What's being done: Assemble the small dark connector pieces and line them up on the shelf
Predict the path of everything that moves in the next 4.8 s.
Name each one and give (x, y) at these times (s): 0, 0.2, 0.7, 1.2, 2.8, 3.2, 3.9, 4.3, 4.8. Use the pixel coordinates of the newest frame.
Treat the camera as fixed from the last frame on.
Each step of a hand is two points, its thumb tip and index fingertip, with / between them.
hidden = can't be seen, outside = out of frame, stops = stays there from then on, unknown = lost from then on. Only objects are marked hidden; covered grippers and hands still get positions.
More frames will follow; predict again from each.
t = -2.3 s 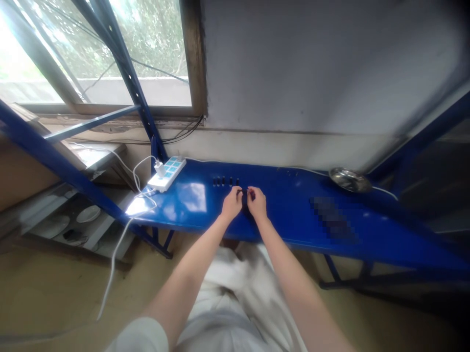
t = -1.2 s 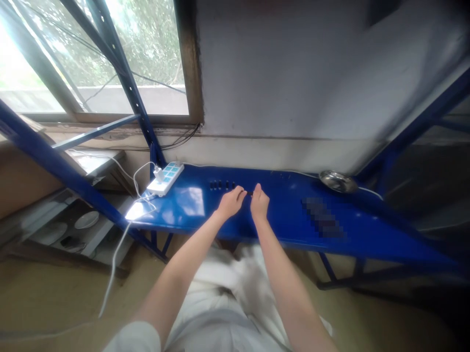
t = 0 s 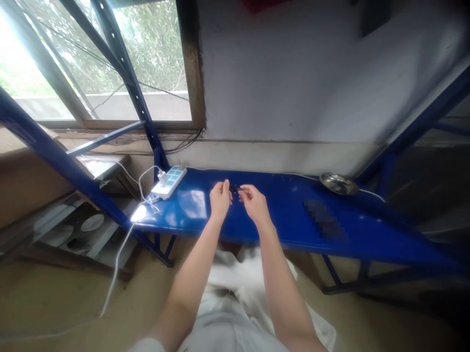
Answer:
small dark connector piece: (235, 190) (235, 189) (234, 189) (235, 192) (253, 181) stops
left hand: (228, 180)/(229, 192) (224, 181)/(226, 190) (236, 187)/(235, 195) (235, 188)/(236, 190) (229, 199)/(230, 203) (228, 199)/(230, 204) (228, 200)/(230, 205) (225, 195)/(227, 197) (234, 192)/(235, 186)
right hand: (240, 191)/(240, 192) (243, 192)/(241, 194) (237, 193)/(236, 194) (234, 195)/(235, 198) (254, 184)/(254, 184) (256, 187)/(257, 185) (232, 193)/(236, 191) (237, 193)/(234, 190) (241, 191)/(237, 185)

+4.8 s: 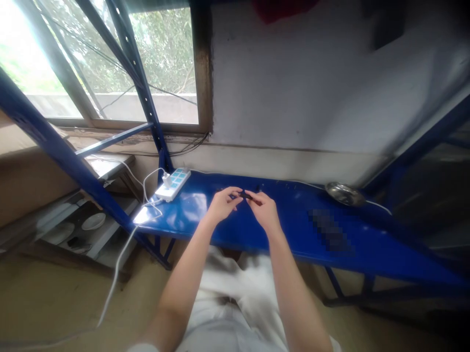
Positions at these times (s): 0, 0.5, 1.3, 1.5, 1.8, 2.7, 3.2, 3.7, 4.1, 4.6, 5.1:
small dark connector piece: (243, 195) (245, 194) (250, 197) (250, 196) (248, 195) (244, 194) (248, 198) (260, 196) (259, 191) stops
left hand: (241, 199)/(242, 193) (240, 196)/(240, 191) (242, 191)/(242, 197) (241, 189)/(239, 201) (235, 185)/(234, 198) (240, 197)/(240, 200) (236, 199)/(238, 198) (229, 211)/(229, 218) stops
right hand: (249, 198)/(244, 192) (250, 195)/(247, 185) (258, 190)/(259, 206) (257, 191)/(257, 206) (259, 192)/(259, 206) (242, 201)/(241, 202) (244, 200)/(246, 201) (256, 197)/(258, 202) (258, 194)/(257, 196) (258, 193)/(258, 195) (262, 196)/(261, 194)

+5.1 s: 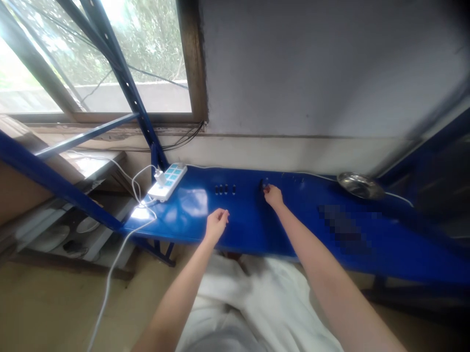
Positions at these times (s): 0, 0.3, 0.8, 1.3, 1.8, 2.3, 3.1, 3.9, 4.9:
small dark connector piece: (234, 189) (234, 189) (235, 189) (235, 189) (247, 202) (247, 205) (247, 194) (239, 201) (263, 192)
left hand: (227, 212)/(229, 218) (228, 213)/(230, 216) (239, 203)/(234, 186) (236, 194)/(235, 184) (243, 196)/(246, 196) (239, 198)/(241, 205) (228, 193)/(228, 203) (231, 196)/(236, 198) (224, 202)/(228, 209)
right hand: (265, 191)/(264, 189) (265, 190)/(264, 190) (268, 199)/(266, 196) (251, 207)/(248, 203) (259, 194)/(254, 207) (257, 194)/(254, 213) (253, 193)/(251, 199) (239, 202)/(241, 205) (261, 192)/(261, 194)

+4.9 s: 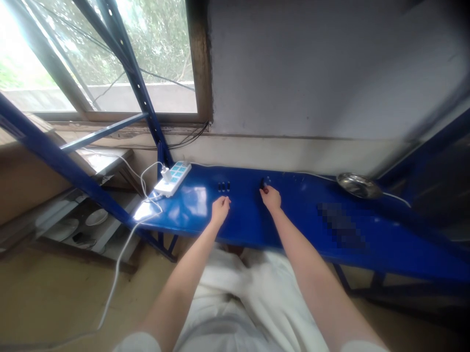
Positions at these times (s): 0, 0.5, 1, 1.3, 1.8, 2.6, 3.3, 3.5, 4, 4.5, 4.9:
small dark connector piece: (228, 186) (228, 186) (228, 186) (228, 186) (228, 185) (248, 196) (248, 190) (245, 189) (251, 188) (246, 190) (252, 194)
left hand: (227, 198)/(230, 204) (226, 198)/(229, 205) (228, 199)/(228, 208) (233, 200)/(231, 197) (235, 194)/(228, 179) (248, 192)/(249, 193) (242, 183)/(240, 194) (240, 182)/(235, 193) (239, 182)/(238, 190) (247, 191)/(241, 192) (244, 191)/(242, 193)
right hand: (262, 190)/(262, 192) (264, 191)/(264, 190) (266, 193)/(266, 192) (267, 195)/(268, 192) (262, 199)/(260, 195) (258, 187)/(254, 203) (252, 181)/(254, 195) (248, 183)/(253, 194) (252, 189)/(249, 188) (246, 194)/(245, 195) (250, 196)/(251, 197)

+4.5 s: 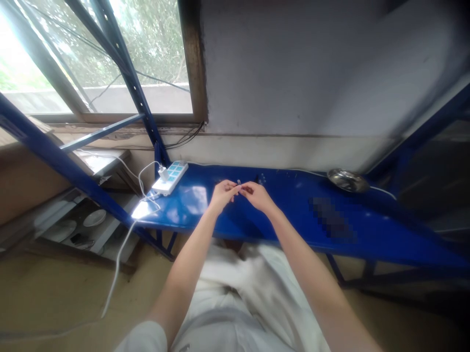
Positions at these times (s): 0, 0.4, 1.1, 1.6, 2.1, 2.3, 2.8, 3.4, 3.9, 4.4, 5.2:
small dark connector piece: (239, 185) (245, 189) (258, 189) (260, 189) (261, 188) stops
small dark connector piece: (220, 184) (220, 184) (220, 184) (220, 184) (220, 184) (220, 184) (220, 184) (220, 184) (220, 184) (220, 182) (240, 185)
left hand: (241, 187)/(236, 188) (238, 187)/(237, 190) (236, 200)/(237, 204) (236, 200)/(237, 204) (236, 200)/(237, 204) (236, 200)/(237, 204) (236, 200)/(236, 205) (235, 190)/(233, 196) (222, 177)/(221, 177) (223, 183)/(220, 182) (238, 183)/(238, 183)
right hand: (240, 190)/(239, 191) (244, 192)/(245, 193) (255, 190)/(256, 192) (258, 193)/(258, 192) (260, 191)/(261, 193) (260, 191)/(262, 192) (263, 193)/(263, 192) (254, 193)/(251, 191) (251, 195)/(248, 193) (251, 195)/(248, 193) (256, 188)/(251, 194)

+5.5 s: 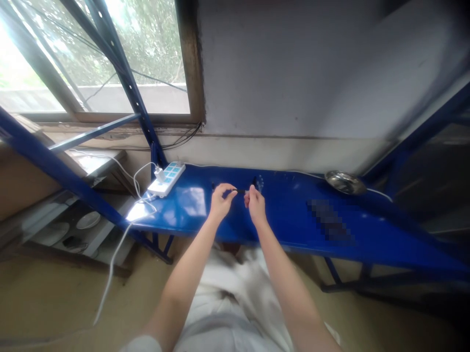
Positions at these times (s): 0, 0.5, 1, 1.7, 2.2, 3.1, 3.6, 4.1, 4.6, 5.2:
small dark connector piece: (241, 192) (239, 192) (250, 184) (236, 193) (256, 196) (257, 194) stops
left hand: (235, 191)/(236, 191) (232, 191)/(232, 193) (225, 190)/(226, 191) (232, 194)/(235, 192) (226, 196)/(229, 195) (228, 203)/(230, 203) (228, 203)/(230, 203) (222, 196)/(222, 199) (214, 185)/(213, 178) (213, 188)/(214, 185)
right hand: (253, 186)/(248, 200) (244, 186)/(245, 199) (256, 181)/(254, 192) (234, 197)/(237, 200) (252, 195)/(254, 199) (254, 196)/(255, 197) (260, 197)/(259, 199) (260, 197)/(264, 201) (249, 199)/(252, 203) (248, 199)/(250, 202)

